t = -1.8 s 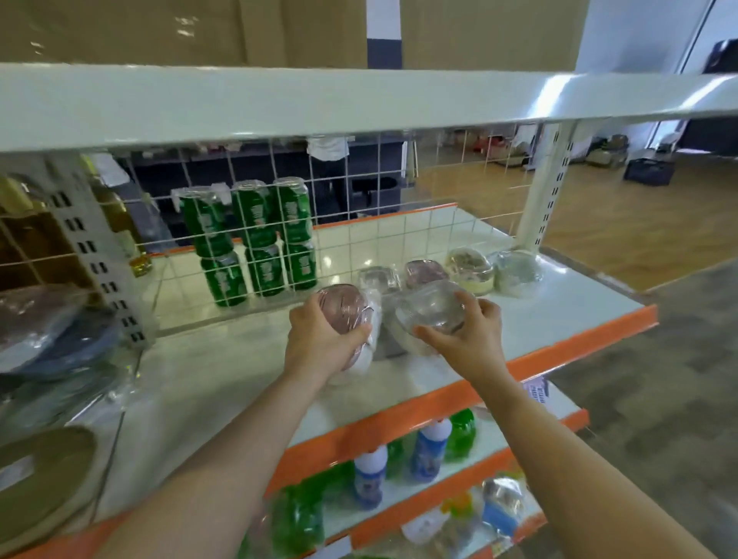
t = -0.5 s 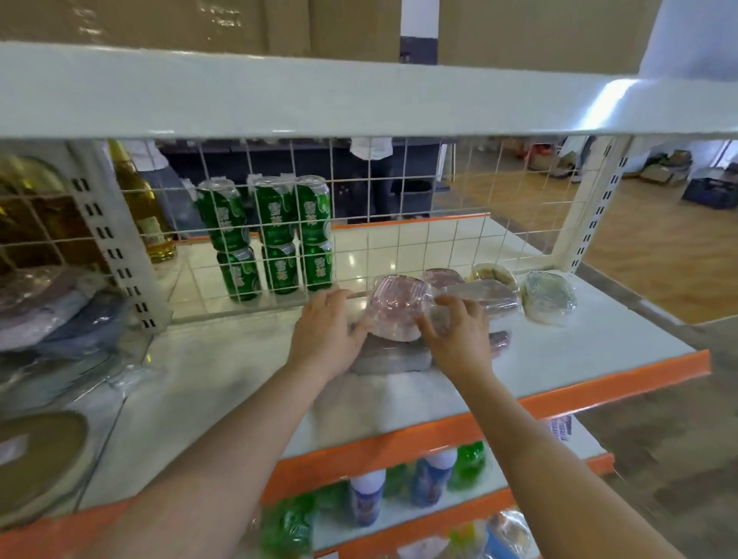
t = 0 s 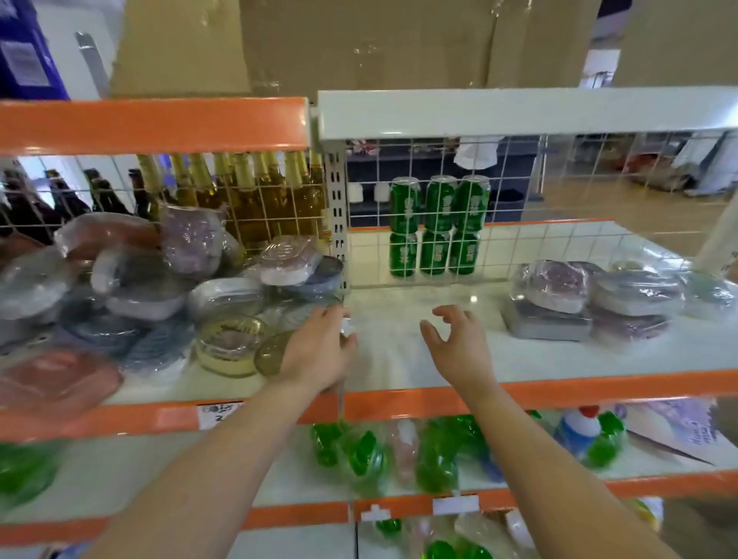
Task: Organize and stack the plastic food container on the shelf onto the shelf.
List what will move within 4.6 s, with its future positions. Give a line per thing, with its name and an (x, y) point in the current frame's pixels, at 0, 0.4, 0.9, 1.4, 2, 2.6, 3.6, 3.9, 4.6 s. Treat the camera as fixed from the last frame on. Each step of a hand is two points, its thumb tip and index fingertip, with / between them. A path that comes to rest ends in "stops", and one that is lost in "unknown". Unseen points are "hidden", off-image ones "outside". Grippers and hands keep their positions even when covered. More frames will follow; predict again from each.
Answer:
olive oval container: (274, 353) (274, 353) (297, 359) (293, 352) (336, 296) (359, 304) (661, 254) (648, 249) (641, 242)
pink-lidded white container: (288, 260) (288, 260) (288, 260) (288, 260) (288, 258) (296, 252) (552, 234) (564, 247) (573, 256)
left hand: (355, 328)/(348, 305) (226, 359)/(228, 337) (212, 335)/(207, 312) (234, 301)/(229, 287) (284, 262)/(268, 258) (305, 252)/(280, 251) (566, 237)/(540, 232) (589, 244)/(550, 237) (588, 245)/(557, 230)
right hand: (423, 320)/(434, 310) (317, 348)/(340, 330) (301, 350)/(337, 333) (301, 339)/(318, 334) (351, 283)/(362, 287) (376, 290)/(389, 298) (693, 251)/(705, 230) (665, 246)/(666, 225) (633, 247)/(664, 222)

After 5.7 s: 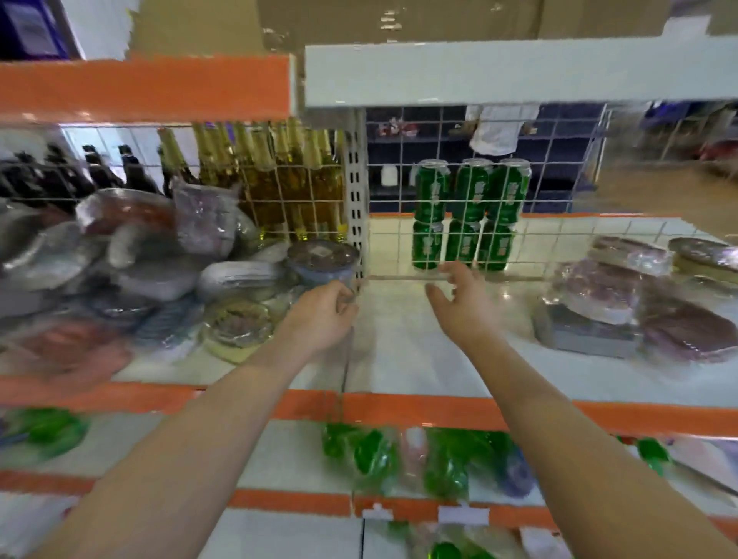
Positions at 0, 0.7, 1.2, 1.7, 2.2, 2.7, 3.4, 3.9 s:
dark blue oval container: (322, 260) (322, 260) (314, 256) (328, 258) (391, 263) (603, 258) outside outside
gray-green ribbed container: (304, 306) (304, 306) (304, 306) (310, 301) (314, 289) (462, 255) outside outside
left hand: (353, 303)/(347, 293) (241, 328)/(236, 314) (286, 303)/(275, 281) (319, 326)/(296, 293) (330, 316)/(301, 280) (479, 279)/(439, 260) outside/(679, 204) outside/(693, 217)
right hand: (428, 282)/(440, 264) (316, 310)/(349, 281) (313, 273)/(348, 239) (333, 280)/(355, 248) (390, 289)/(427, 258) (578, 288)/(636, 259) outside outside

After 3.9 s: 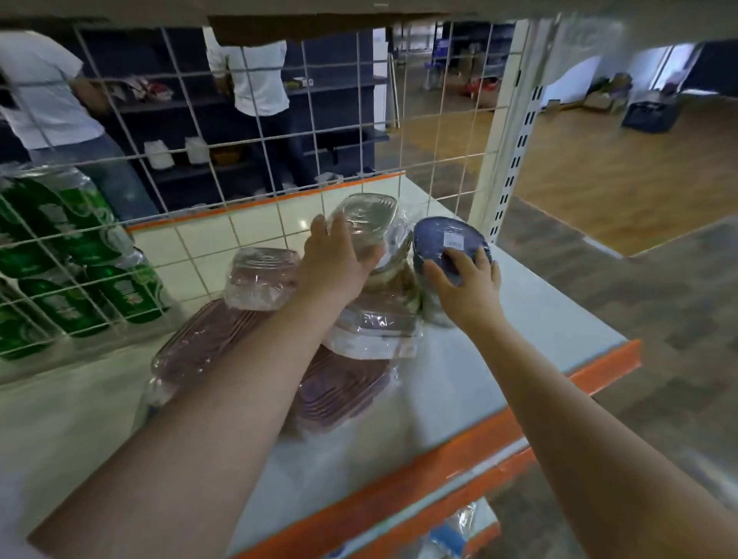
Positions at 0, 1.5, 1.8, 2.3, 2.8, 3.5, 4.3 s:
gray-green ribbed container: (369, 227) (344, 238) stops
left hand: (383, 241)/(337, 205) outside outside outside outside outside outside
right hand: (429, 261)/(445, 245) outside outside outside outside outside outside

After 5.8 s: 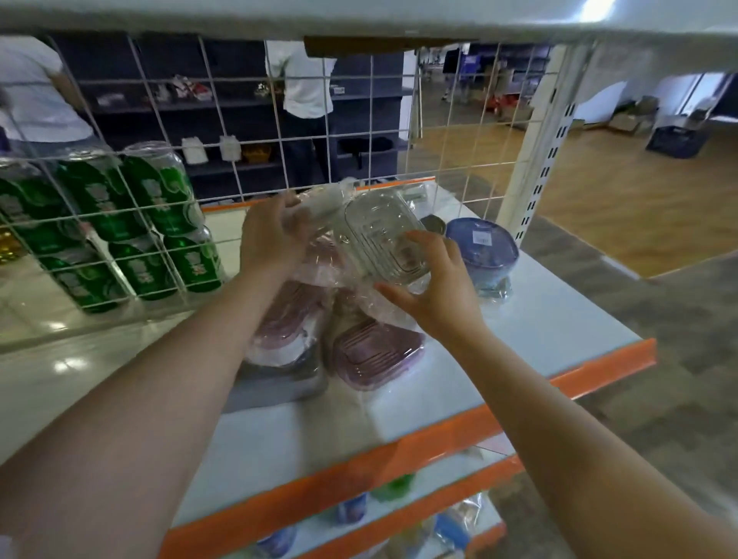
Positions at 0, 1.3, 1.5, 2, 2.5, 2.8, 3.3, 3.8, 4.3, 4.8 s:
gray and white wrapped container: (317, 207) (300, 222) stops
gray-green ribbed container: (385, 236) (494, 300) (508, 315) (491, 339) (497, 343) stops
left hand: (306, 207)/(301, 201) (382, 254)/(377, 246) (385, 261)/(382, 253) (378, 283)/(376, 277) (234, 316)/(237, 305) outside outside outside outside outside
right hand: (374, 284)/(401, 235) (477, 323)/(514, 296) (495, 325)/(527, 309) (480, 339)/(507, 321) (367, 331)/(374, 307) (164, 395)/(192, 351) outside outside outside outside

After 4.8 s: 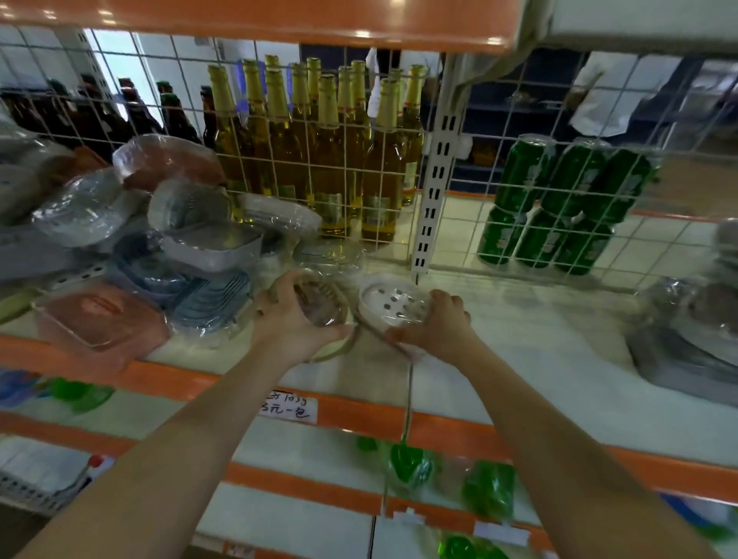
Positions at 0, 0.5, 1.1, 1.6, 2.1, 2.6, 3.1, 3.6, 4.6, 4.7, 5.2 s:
yellow oval slotted container: (318, 311) (495, 325) (607, 357) (587, 341) (581, 340) stops
pink and white perforated container: (394, 307) (629, 338) (710, 405) (678, 397) (717, 403) stops
white oval wrapped container: (278, 216) (278, 216) (278, 216) (278, 216) (278, 216) (278, 216) (278, 216) (280, 216) (291, 208) (295, 206) (397, 253)
clear ribbed container: (329, 256) (329, 256) (329, 256) (329, 256) (329, 256) (329, 256) (329, 256) (325, 255) (347, 269) (356, 270) (492, 330)
left hand: (354, 329)/(304, 271) (550, 361)/(474, 286) (640, 384)/(589, 345) (618, 360)/(577, 325) (552, 332)/(522, 315) (332, 325)/(326, 312) (198, 302)/(200, 283) (268, 224)/(258, 181) (285, 215)/(297, 195) (290, 215)/(300, 194) (397, 259)/(406, 245)
right hand: (381, 330)/(427, 293) (612, 376)/(688, 344) outside (714, 431)/(720, 380) (640, 375)/(639, 349) (404, 344)/(420, 317) (299, 309)/(324, 284) (312, 271)/(337, 232) (330, 285)/(361, 259) (333, 288)/(371, 262) (459, 353)/(539, 325)

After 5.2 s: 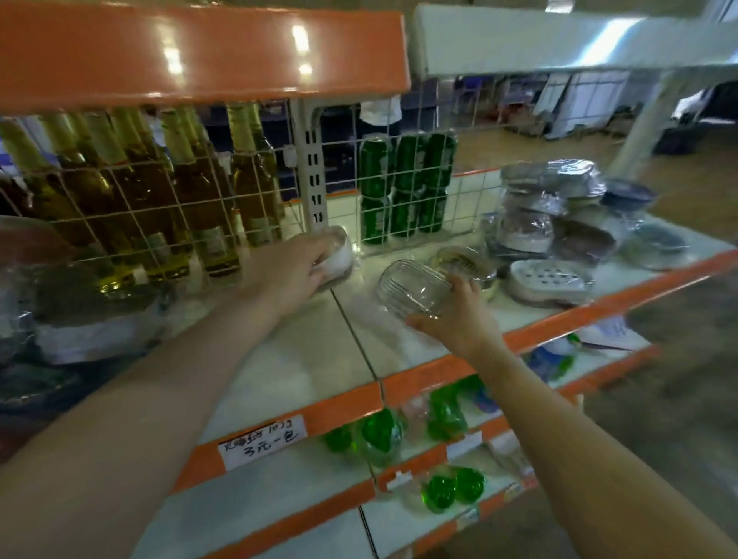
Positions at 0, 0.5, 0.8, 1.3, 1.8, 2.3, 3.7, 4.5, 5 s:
white oval wrapped container: (325, 256) (559, 236) (634, 218) (692, 171) (662, 167) (653, 167) (722, 170) hidden hidden
clear ribbed container: (414, 290) (621, 284) (691, 271) (722, 226) (685, 224) (667, 226) hidden hidden hidden
left hand: (330, 260)/(331, 246) (562, 244)/(558, 243) (640, 228)/(630, 226) (690, 176)/(684, 176) (674, 169)/(671, 170) (671, 179)/(653, 168) (534, 273)/(506, 253) (170, 397)/(124, 368) outside
right hand: (404, 315)/(445, 272) (624, 303)/(671, 270) (704, 282)/outside (726, 234)/outside (691, 219)/(709, 213) (680, 221)/(683, 212) (550, 264)/(536, 243) (258, 332)/(253, 300) (136, 355)/(129, 287)

